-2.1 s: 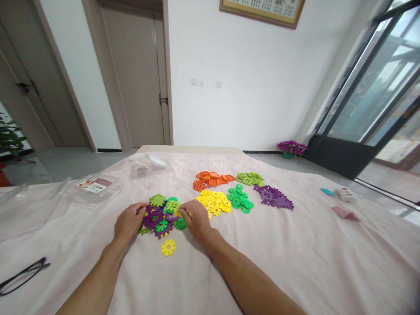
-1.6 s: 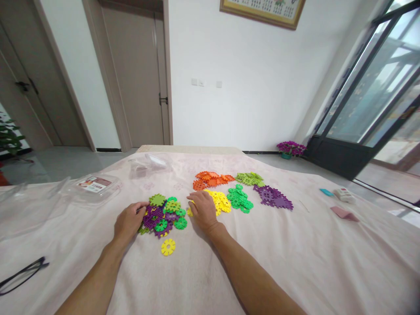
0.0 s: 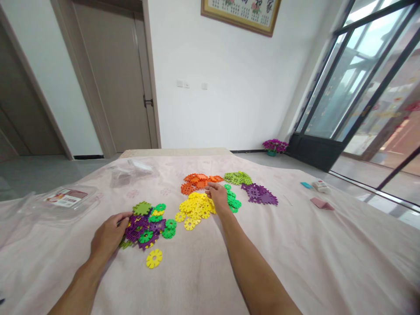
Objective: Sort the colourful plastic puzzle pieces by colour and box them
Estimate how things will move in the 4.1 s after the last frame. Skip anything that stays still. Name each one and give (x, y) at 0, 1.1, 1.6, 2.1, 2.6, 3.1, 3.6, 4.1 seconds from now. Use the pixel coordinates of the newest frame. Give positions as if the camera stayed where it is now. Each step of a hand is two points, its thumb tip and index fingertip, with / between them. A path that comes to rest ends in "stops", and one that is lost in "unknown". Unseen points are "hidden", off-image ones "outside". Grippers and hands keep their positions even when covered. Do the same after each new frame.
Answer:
green snowflake disc: (156, 218) (154, 218) (155, 217) (210, 186) (225, 187) stops
green snowflake discs: (169, 229) (169, 229) (169, 229) (169, 229) (169, 229) (165, 229) (164, 219) (195, 197)
left hand: (127, 217)/(130, 215) (138, 218)/(143, 216) stops
right hand: (207, 188)/(207, 184) (158, 223)/(155, 220) (159, 215)/(158, 218) (215, 184)/(212, 183) (199, 192)/(195, 190) (167, 243)/(167, 221) (172, 222)/(171, 224) (202, 197)/(197, 198)

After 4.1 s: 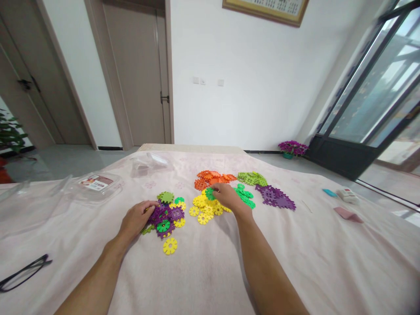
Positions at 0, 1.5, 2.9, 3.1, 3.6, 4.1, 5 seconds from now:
green snowflake discs: (211, 193) (229, 201) (229, 201) (229, 201) (229, 201) hidden hidden
green snowflake disc: (179, 200) (177, 203) (180, 211) (180, 211) (188, 200) (229, 203) (231, 203)
right hand: (217, 194)/(211, 195) (181, 202)/(181, 200) (184, 212)/(179, 207) (188, 216)/(177, 210) (190, 200)/(186, 197) (231, 205)/(227, 201) (232, 204)/(232, 200)

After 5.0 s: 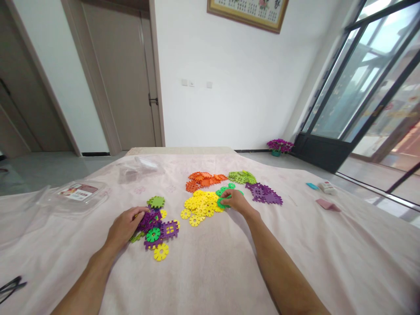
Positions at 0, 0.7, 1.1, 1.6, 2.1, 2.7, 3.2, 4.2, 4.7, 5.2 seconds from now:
purple square window piece: (169, 229) (169, 229) (169, 229) (169, 229) (169, 229) (169, 229) (169, 229) (175, 218) (240, 185) hidden
right hand: (223, 203)/(223, 200) (221, 201)/(220, 199) (221, 201)/(219, 200) (231, 191)/(230, 187) (221, 200)/(222, 205) (225, 198)/(220, 192) (227, 196)/(223, 192) (183, 217)/(182, 220) (246, 186)/(242, 191) (247, 187)/(246, 184)

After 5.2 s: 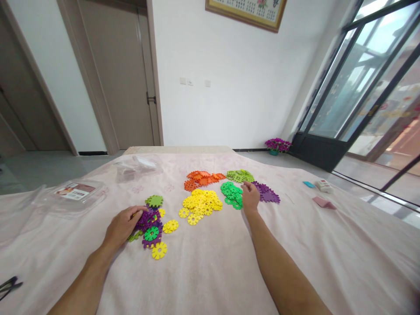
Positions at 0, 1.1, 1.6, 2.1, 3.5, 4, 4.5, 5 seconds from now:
purple toothed piece: (152, 215) (161, 211) (233, 179) hidden hidden hidden hidden hidden
yellow snowflake disc: (159, 250) (159, 250) (159, 250) (162, 241) hidden hidden hidden hidden
purple square window piece: hidden hidden hidden hidden (158, 226) (160, 221) (164, 217) (207, 180)
left hand: (142, 211)/(146, 210) (147, 210)/(150, 210) (160, 220)/(162, 207) (163, 257)/(171, 215) (149, 209)/(152, 202) (149, 208)/(151, 202) (149, 207)/(153, 204) (149, 208)/(153, 205)
right hand: (245, 185)/(244, 182) (168, 216)/(167, 215) (234, 182)/(235, 182) unknown

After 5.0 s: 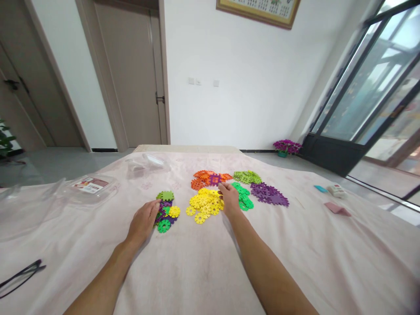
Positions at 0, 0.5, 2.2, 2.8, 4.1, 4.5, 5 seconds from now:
purple square window piece: (215, 179) (258, 188) hidden hidden hidden hidden hidden
yellow snowflake disc: (175, 212) (175, 212) (196, 201) hidden hidden hidden hidden
purple toothed piece: hidden hidden (161, 213) (167, 209) hidden (248, 193) (247, 192)
left hand: (158, 204)/(161, 202) (159, 205)/(162, 202) (147, 200)/(154, 197) (151, 199)/(158, 196) (156, 201)/(160, 201) stops
right hand: (218, 184)/(219, 186) (256, 188)/(260, 190) (204, 198)/(196, 194) (171, 223)/(166, 219) unknown

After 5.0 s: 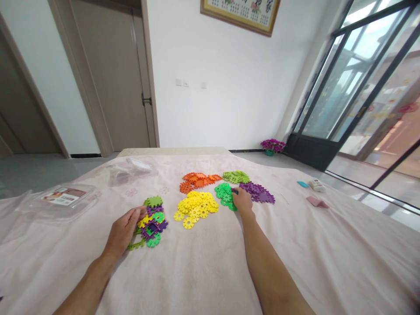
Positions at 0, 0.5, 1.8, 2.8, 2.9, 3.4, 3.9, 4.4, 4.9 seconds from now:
purple toothed piece: (236, 192) (245, 186) hidden hidden hidden hidden hidden hidden hidden
purple ring gear: hidden hidden hidden (146, 234) (145, 234) (153, 219) (237, 178) (245, 187) (245, 187)
right hand: (234, 193)/(234, 189) (249, 183)/(247, 179) (242, 190)/(242, 192) (154, 234)/(153, 233) (152, 237)/(147, 233) (160, 219)/(158, 218) (241, 182)/(240, 185) (224, 185)/(225, 182) (162, 224)/(157, 216)

